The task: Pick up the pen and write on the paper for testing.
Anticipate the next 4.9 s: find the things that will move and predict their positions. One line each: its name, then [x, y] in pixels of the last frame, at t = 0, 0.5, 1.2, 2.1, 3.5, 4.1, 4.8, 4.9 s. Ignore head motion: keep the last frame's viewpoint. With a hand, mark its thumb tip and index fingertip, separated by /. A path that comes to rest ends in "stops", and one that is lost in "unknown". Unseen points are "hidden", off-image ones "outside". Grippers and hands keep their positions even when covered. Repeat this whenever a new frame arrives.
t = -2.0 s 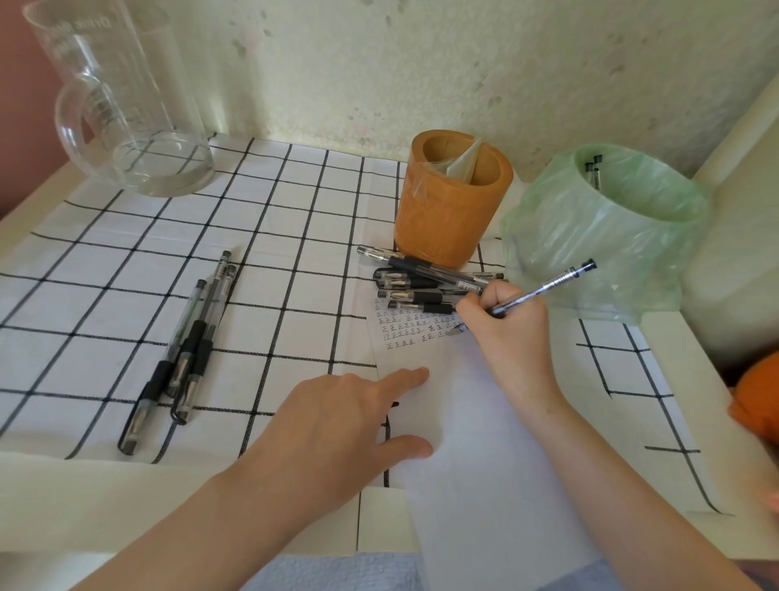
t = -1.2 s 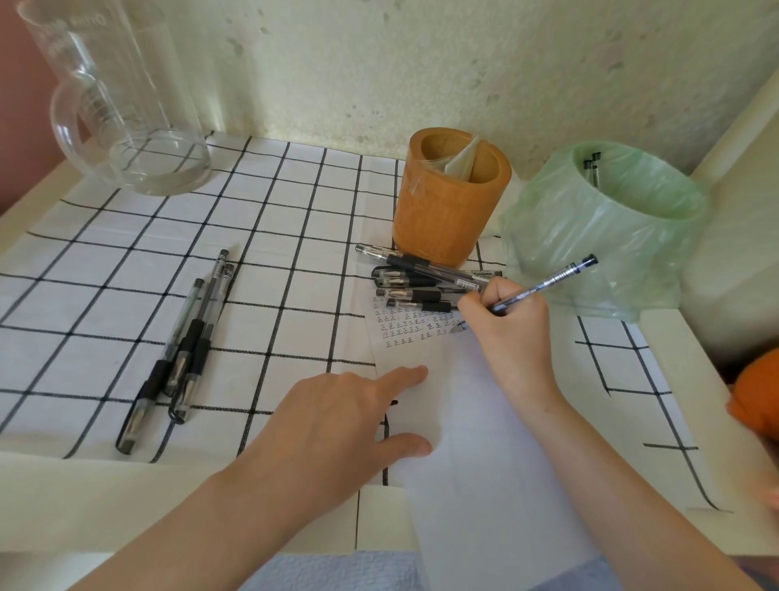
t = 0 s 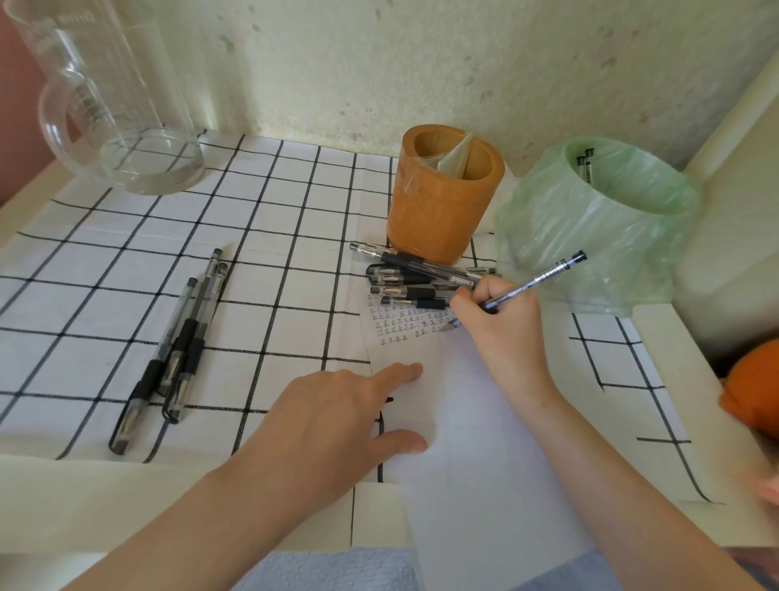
black gel pen with bluish barrel: [516, 291] [531, 289] [518, 289] [520, 291] [476, 321] [475, 331] [478, 351] [475, 352]
left hand: [436, 423]/[434, 343] [435, 424]/[434, 344] [435, 424]/[433, 345] [434, 422]/[433, 342] [423, 363]/[402, 254] [402, 356]/[413, 391] [412, 372]/[414, 410] [408, 372]/[412, 411]
right hand: [460, 295]/[480, 317] [468, 289]/[488, 313] [462, 289]/[485, 314] [463, 291]/[487, 316] [420, 311]/[450, 336] [442, 337]/[439, 344] [439, 358]/[447, 369] [436, 359]/[446, 369]

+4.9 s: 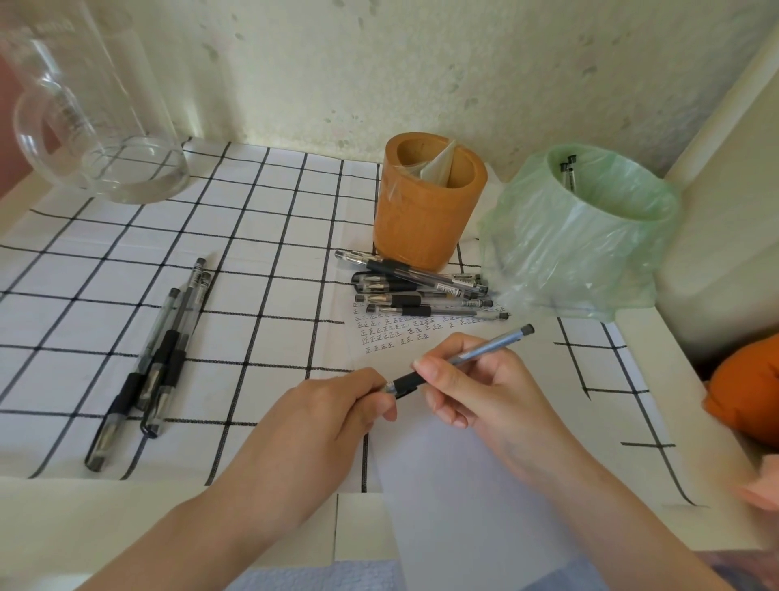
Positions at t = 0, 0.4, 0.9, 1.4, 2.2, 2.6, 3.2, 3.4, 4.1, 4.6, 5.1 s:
black gel pen with bluish barrel: [456, 361] [437, 319] [433, 307] hidden hidden hidden hidden hidden hidden hidden hidden
black gel pen with clear barrel: [178, 355] [178, 355] [178, 355] [214, 333] [266, 302] [361, 346] [430, 334] [459, 324] [503, 292] stops
left hand: [390, 382]/[395, 421] [382, 353]/[375, 381] [330, 337]/[332, 349] [245, 353]/[244, 340] [232, 356]/[275, 313] [372, 350]/[357, 300] [402, 358]/[416, 375] [417, 375]/[421, 372] [422, 424]/[415, 337] stops
right hand: [418, 369]/[428, 379] [406, 342]/[384, 344] [414, 301]/[392, 314] [426, 288]/[401, 286] [417, 302]/[394, 305] [388, 302]/[363, 329] [393, 336]/[408, 351] [420, 316]/[447, 342] [441, 286]/[461, 324] [445, 295]/[464, 323] [447, 295]/[468, 323]

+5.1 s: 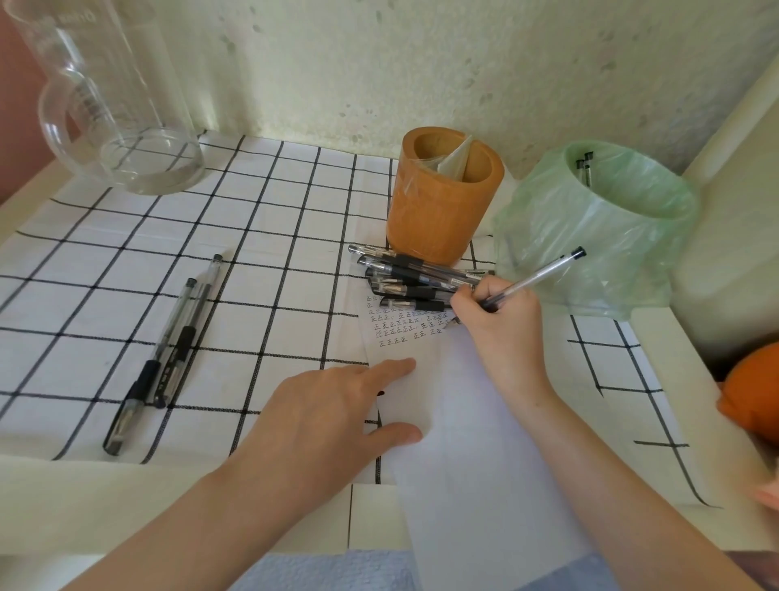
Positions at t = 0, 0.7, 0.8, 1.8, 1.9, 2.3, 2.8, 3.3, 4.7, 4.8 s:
black gel pen with clear barrel: [516, 286] [516, 287] [515, 287] [518, 289] [505, 298] [472, 319] [444, 331] [447, 338] [428, 261] [428, 261]
black gel pen with dark refill: [189, 329] [189, 329] [189, 329] [189, 329] [189, 329] [189, 329] [189, 329] [189, 329] [279, 324] [322, 327]
left hand: [435, 414]/[431, 332] [435, 412]/[432, 334] [435, 414]/[432, 335] [387, 346]/[395, 273] [396, 353]/[390, 267] [418, 360]/[394, 257] [406, 352]/[395, 381] [411, 360]/[393, 387] [264, 350]/[307, 312] [312, 343]/[347, 307]
right hand: [461, 290]/[483, 318] [458, 294]/[477, 320] [457, 295]/[481, 320] [476, 260]/[457, 293] [458, 272]/[469, 303] [424, 297]/[447, 329] [414, 319]/[437, 346] [404, 332]/[438, 361] [443, 280]/[414, 291] [423, 283]/[399, 298]

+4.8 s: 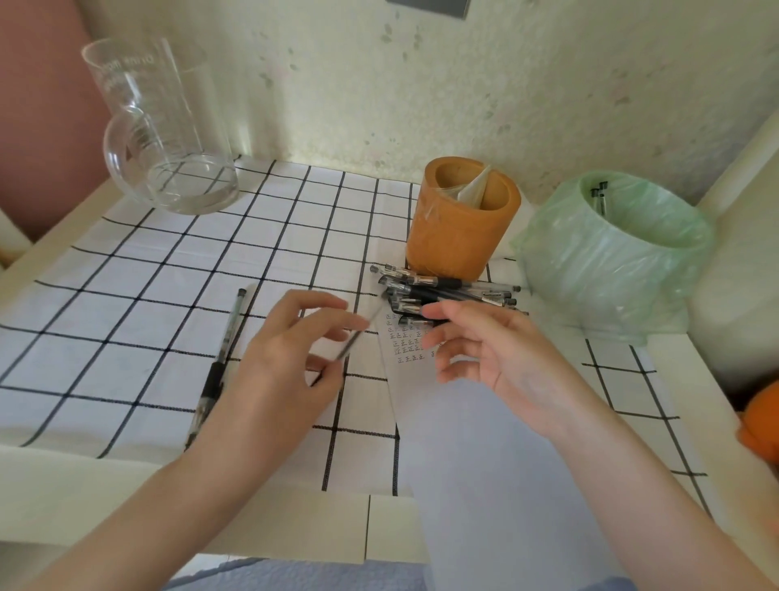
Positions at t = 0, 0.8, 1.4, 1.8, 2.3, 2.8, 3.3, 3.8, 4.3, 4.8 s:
black gel pen with dark refill: [351, 344] [469, 340] [564, 315] [549, 317] [543, 317] stops
left hand: [336, 358]/[370, 325] [438, 361]/[449, 373] [444, 424]/[444, 349] [442, 428]/[443, 354] stops
right hand: [442, 304]/[418, 318] [423, 342]/[428, 351] [492, 297]/[506, 324] [490, 311]/[509, 341] [489, 314]/[507, 341] [488, 317]/[511, 339] [490, 315]/[516, 338] [487, 318]/[513, 339] [489, 319]/[513, 338] [485, 311]/[505, 341]

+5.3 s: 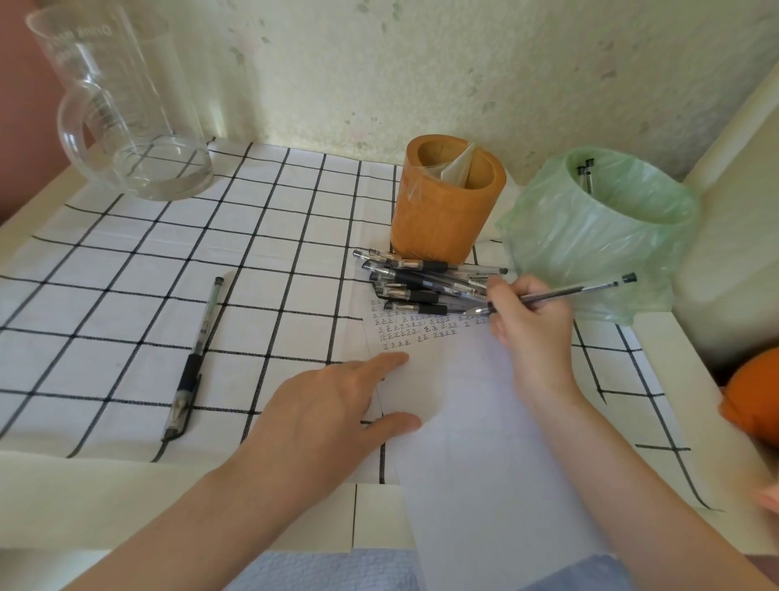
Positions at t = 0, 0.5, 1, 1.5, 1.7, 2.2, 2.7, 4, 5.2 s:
black gel pen with dark refill: [550, 295] [512, 313] [463, 328] [448, 327] [428, 315] [452, 273] stops
black gel pen with greenish barrel: [195, 358] [195, 358] [195, 358] [195, 358] [195, 358] [195, 358] [254, 314] [489, 313] [534, 292]
left hand: [425, 400]/[424, 337] [402, 358]/[386, 253] [413, 369]/[425, 312] [398, 348]/[380, 390] [420, 343]/[399, 383] [306, 337]/[294, 359] [198, 385]/[256, 328] [425, 369]/[421, 361] [433, 420]/[432, 342]
right hand: [487, 282]/[507, 311] [464, 284]/[474, 319] [424, 316]/[426, 343] [419, 339]/[404, 340] [418, 313]/[402, 338] [470, 266]/[439, 279] [459, 285]/[430, 296] [460, 289]/[430, 312] [473, 290]/[488, 319]

